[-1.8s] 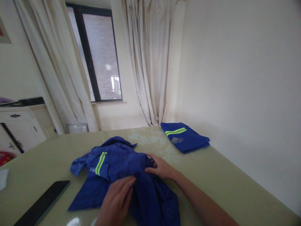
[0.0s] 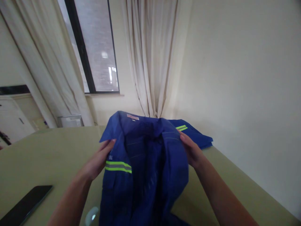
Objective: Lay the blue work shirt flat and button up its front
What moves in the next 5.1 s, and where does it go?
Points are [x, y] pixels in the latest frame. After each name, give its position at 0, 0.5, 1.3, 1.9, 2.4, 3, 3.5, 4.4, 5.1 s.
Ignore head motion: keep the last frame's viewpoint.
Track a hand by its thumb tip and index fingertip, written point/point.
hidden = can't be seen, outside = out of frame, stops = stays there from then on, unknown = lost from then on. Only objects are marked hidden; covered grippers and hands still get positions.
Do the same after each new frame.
blue short-sleeved work shirt: [143, 173] [137, 192] [136, 200] [136, 210] [133, 210] [130, 213] stops
left hand: [118, 141]/[119, 139] [125, 151]/[125, 146] [125, 146]/[128, 148] [134, 159]/[137, 143] [124, 140]/[127, 141] [120, 149]/[127, 143] [128, 152]/[131, 146] [133, 152]/[135, 145] [133, 155]/[136, 143]
right hand: [179, 136]/[168, 130] [144, 177]/[147, 150] [148, 168]/[146, 165] [147, 162]/[148, 149] [157, 148]/[158, 147] [159, 145]/[157, 140] [157, 144]/[156, 142] [157, 142]/[156, 143] [157, 141]/[157, 140]

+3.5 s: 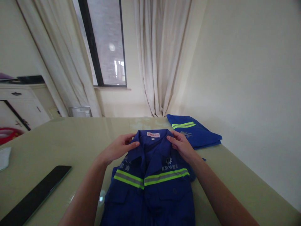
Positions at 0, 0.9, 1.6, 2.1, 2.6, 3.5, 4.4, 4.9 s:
blue short-sleeved work shirt: [146, 195] [146, 195] [146, 194] [150, 200] outside [148, 179] [152, 190] [160, 195]
left hand: [139, 142]/[141, 137] [144, 142]/[145, 137] [144, 145]/[146, 135] [155, 141]/[157, 138] [143, 196]/[145, 184] outside/[133, 196] outside/[130, 204] outside
right hand: [167, 137]/[165, 136] [167, 135]/[166, 136] [168, 133]/[166, 133] [161, 150]/[166, 153] [234, 123]/[219, 122] [186, 220]/[178, 188] [182, 165]/[184, 171] [218, 203]/[210, 199]

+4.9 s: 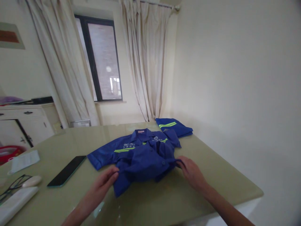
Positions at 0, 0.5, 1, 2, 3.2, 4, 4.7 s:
blue short-sleeved work shirt: [143, 158] [147, 169] [141, 163] [137, 152] [137, 153] [137, 157] [136, 157]
left hand: [117, 173]/[119, 174] [131, 188]/[129, 171] [126, 153]/[127, 149] [147, 178]/[149, 163] [136, 161]/[142, 157] [135, 166]/[140, 163] [140, 164]/[140, 164]
right hand: [177, 161]/[175, 161] [190, 168]/[185, 170] [155, 169]/[155, 157] [174, 137]/[170, 138] [143, 152]/[143, 156] [144, 159]/[143, 159] [141, 164]/[140, 163]

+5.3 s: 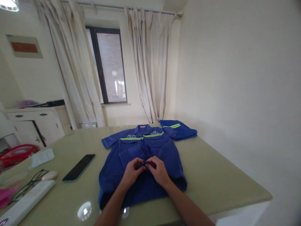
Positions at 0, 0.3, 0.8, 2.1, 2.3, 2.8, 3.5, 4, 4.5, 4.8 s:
left hand: [146, 166]/[145, 164] [146, 165]/[144, 169] [146, 165]/[146, 167] [145, 165]/[146, 165] [145, 166]/[146, 165] [145, 166]/[146, 164] [143, 167]/[146, 165] [142, 170]/[149, 164] [144, 167]/[149, 166] [145, 169]/[151, 167]

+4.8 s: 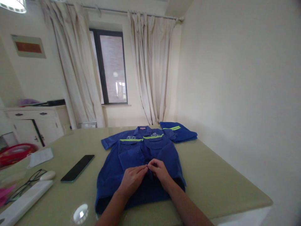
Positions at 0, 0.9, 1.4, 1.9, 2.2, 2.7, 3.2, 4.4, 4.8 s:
left hand: [145, 172]/[150, 170] [147, 167]/[146, 169] [149, 171]/[149, 168] [147, 170]/[151, 165] [147, 169]/[150, 166] [151, 176]/[154, 186] [141, 162]/[143, 157] [142, 166]/[145, 166] [143, 166]/[144, 167]
right hand: [147, 164]/[149, 167] [146, 167]/[147, 168] [146, 168]/[147, 169] [147, 166]/[148, 168] [148, 165]/[148, 170] [155, 170]/[158, 180] [144, 168]/[147, 162] [147, 163]/[145, 165] [149, 163]/[147, 164]

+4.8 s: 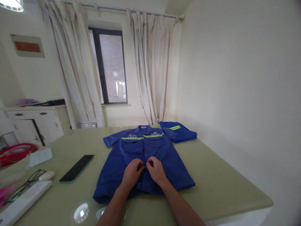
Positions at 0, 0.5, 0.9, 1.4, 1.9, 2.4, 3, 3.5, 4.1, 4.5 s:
right hand: [148, 163]/[146, 164] [147, 164]/[146, 164] [147, 163]/[147, 163] [147, 162]/[147, 164] [148, 164]/[146, 164] [148, 165]/[146, 164] [147, 163]/[146, 163] [149, 163]/[146, 162] [149, 161]/[148, 162] [148, 162]/[148, 157]

